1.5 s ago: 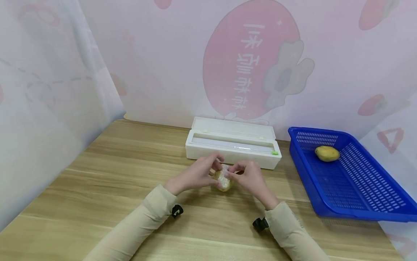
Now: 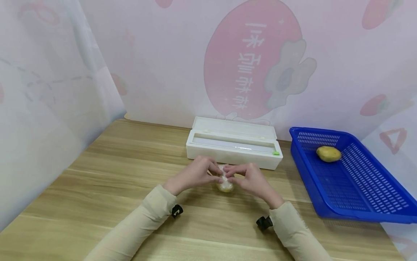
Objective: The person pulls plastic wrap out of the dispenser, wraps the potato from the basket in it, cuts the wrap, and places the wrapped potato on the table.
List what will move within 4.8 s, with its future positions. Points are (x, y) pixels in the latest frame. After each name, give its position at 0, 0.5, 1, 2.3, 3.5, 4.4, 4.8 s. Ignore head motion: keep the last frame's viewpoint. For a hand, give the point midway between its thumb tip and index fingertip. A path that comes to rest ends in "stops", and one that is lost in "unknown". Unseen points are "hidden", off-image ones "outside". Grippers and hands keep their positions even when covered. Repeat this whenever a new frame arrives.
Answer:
left hand: (216, 177) (217, 178) (218, 175) (218, 175) (217, 180) (221, 185) (218, 185)

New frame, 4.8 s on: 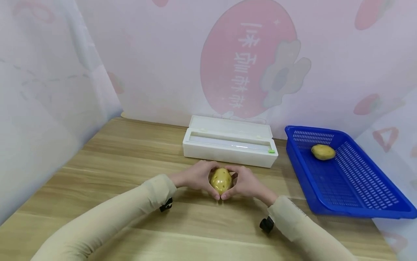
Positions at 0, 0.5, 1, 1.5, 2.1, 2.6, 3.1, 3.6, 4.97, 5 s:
plastic-wrapped yellow potato: (221, 181) (221, 181) (221, 181) (221, 182) (221, 182) (221, 181) (216, 181) (179, 174) (122, 153) (122, 153)
left hand: (214, 183) (215, 182) (217, 183) (216, 185) (215, 186) (216, 184) (211, 184) (175, 172) (115, 151) (115, 151)
right hand: (213, 182) (212, 182) (213, 182) (212, 183) (212, 183) (213, 182) (214, 177) (222, 181) (223, 185) (223, 185)

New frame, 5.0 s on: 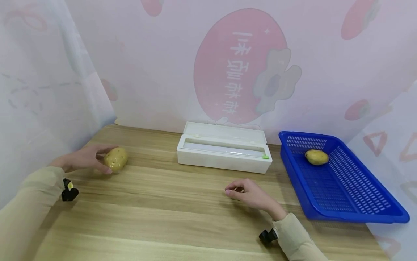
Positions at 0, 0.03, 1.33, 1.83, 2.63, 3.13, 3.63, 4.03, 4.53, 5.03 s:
left hand: (108, 158) (108, 158) (132, 139) (174, 146) (181, 148) stops
right hand: (217, 191) (217, 191) (235, 166) (246, 152) (254, 153) stops

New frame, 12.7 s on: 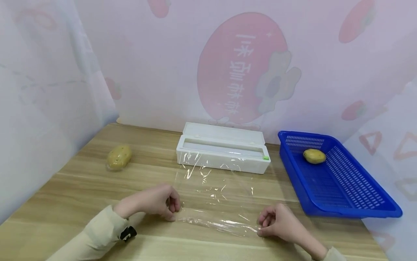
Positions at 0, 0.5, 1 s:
right hand: (250, 225) (273, 179) (307, 143)

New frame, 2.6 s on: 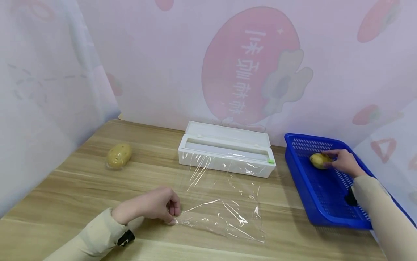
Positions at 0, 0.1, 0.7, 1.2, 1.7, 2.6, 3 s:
yellow potato: (321, 161) (321, 161) (319, 161) (319, 161) (318, 161) (321, 157) (324, 144)
right hand: (311, 158) (312, 158) (311, 159) (311, 161) (309, 161) (313, 156) (316, 145)

